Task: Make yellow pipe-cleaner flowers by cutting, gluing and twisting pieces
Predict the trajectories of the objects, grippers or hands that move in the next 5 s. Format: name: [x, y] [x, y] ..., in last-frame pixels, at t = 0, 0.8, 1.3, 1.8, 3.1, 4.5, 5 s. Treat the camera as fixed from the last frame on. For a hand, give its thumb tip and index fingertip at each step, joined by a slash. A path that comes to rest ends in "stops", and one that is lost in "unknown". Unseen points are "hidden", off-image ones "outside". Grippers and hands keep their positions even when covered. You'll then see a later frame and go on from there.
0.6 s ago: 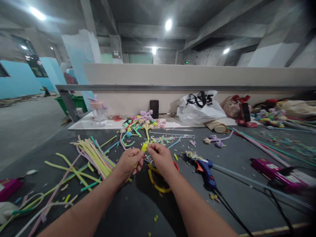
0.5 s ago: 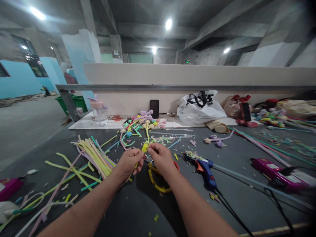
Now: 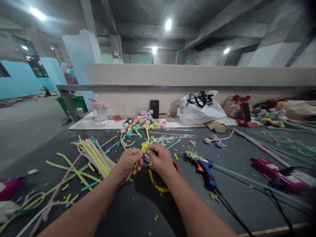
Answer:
yellow pipe-cleaner flower with stem: [144, 148] [141, 146] [141, 146] [144, 149] [144, 149] [154, 139] [158, 138]
left hand: [145, 152]/[144, 158] [143, 150]/[142, 156] [142, 151]/[141, 156] [145, 154]/[144, 160] [144, 155]/[141, 161] [156, 143]/[152, 150] [163, 145]/[160, 152]
right hand: [148, 152]/[147, 155] [150, 151]/[143, 143] [149, 152]/[143, 145] [147, 150]/[147, 151] [149, 148]/[149, 151] unknown

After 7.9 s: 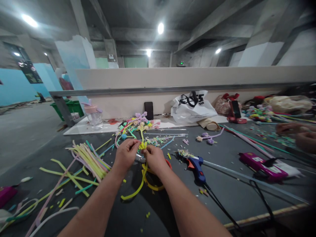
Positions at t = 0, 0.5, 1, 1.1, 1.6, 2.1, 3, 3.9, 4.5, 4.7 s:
right hand: [145, 151]/[146, 156] [145, 151]/[146, 156] [145, 152]/[145, 157] [144, 152]/[145, 157] [143, 153]/[146, 157] [142, 148]/[140, 152] stops

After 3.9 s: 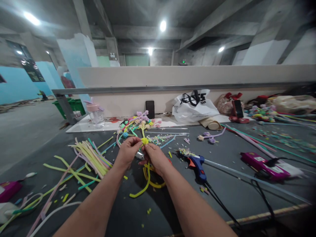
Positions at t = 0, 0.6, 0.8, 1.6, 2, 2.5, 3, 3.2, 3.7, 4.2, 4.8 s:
left hand: [142, 142]/[142, 143] [142, 143]/[142, 145] [142, 143]/[142, 145] [140, 143]/[141, 147] [140, 143]/[141, 146] [139, 142]/[141, 142] [139, 143]/[140, 145] [139, 144]/[140, 146] [136, 138]/[139, 136] [138, 141]/[141, 139] [140, 143]/[143, 140]

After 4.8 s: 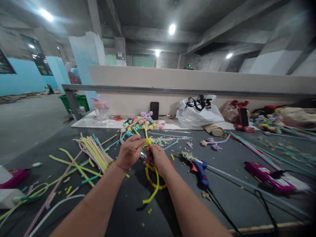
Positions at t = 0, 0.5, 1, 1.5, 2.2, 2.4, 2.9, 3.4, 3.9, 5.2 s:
left hand: [144, 144]/[148, 141] [144, 143]/[145, 147] [142, 140]/[146, 139] [145, 143]/[148, 141] [144, 140]/[145, 140] [146, 141]/[145, 136] [146, 141]/[146, 140] [143, 141]/[146, 137] [143, 142]/[147, 137] [144, 143]/[144, 142]

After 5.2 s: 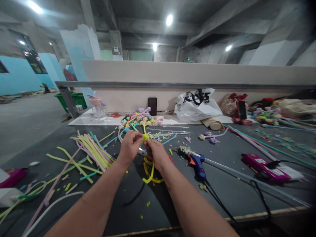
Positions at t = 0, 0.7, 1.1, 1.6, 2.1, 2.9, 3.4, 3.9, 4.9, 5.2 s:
yellow pipe-cleaner flower with stem: [146, 138] [146, 138] [143, 138] [143, 138] [145, 137] [144, 140] [144, 141] [151, 133] [148, 136] [149, 135]
left hand: [142, 138]/[142, 137] [142, 139]/[143, 141] [141, 141]/[143, 144] [142, 139]/[142, 142] [141, 136]/[142, 138] [140, 139]/[143, 137] [141, 142]/[143, 140] [146, 138]/[147, 141] [148, 138]/[151, 143] [148, 137]/[147, 142]
right hand: [147, 140]/[146, 145] [147, 140]/[145, 145] [145, 142]/[144, 147] [144, 142]/[143, 147] [145, 140]/[144, 145] [144, 143]/[145, 148] [145, 144]/[145, 148] [150, 138]/[149, 142] [153, 134]/[150, 133] [153, 135]/[152, 133]

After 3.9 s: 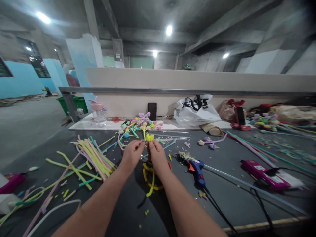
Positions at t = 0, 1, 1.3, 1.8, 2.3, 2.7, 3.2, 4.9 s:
right hand: [150, 143]/[149, 147] [152, 140]/[150, 138] [152, 141]/[151, 139] [157, 140]/[155, 136] [155, 142]/[152, 139] [153, 142]/[150, 137] [154, 143]/[151, 142] [150, 145]/[150, 146]

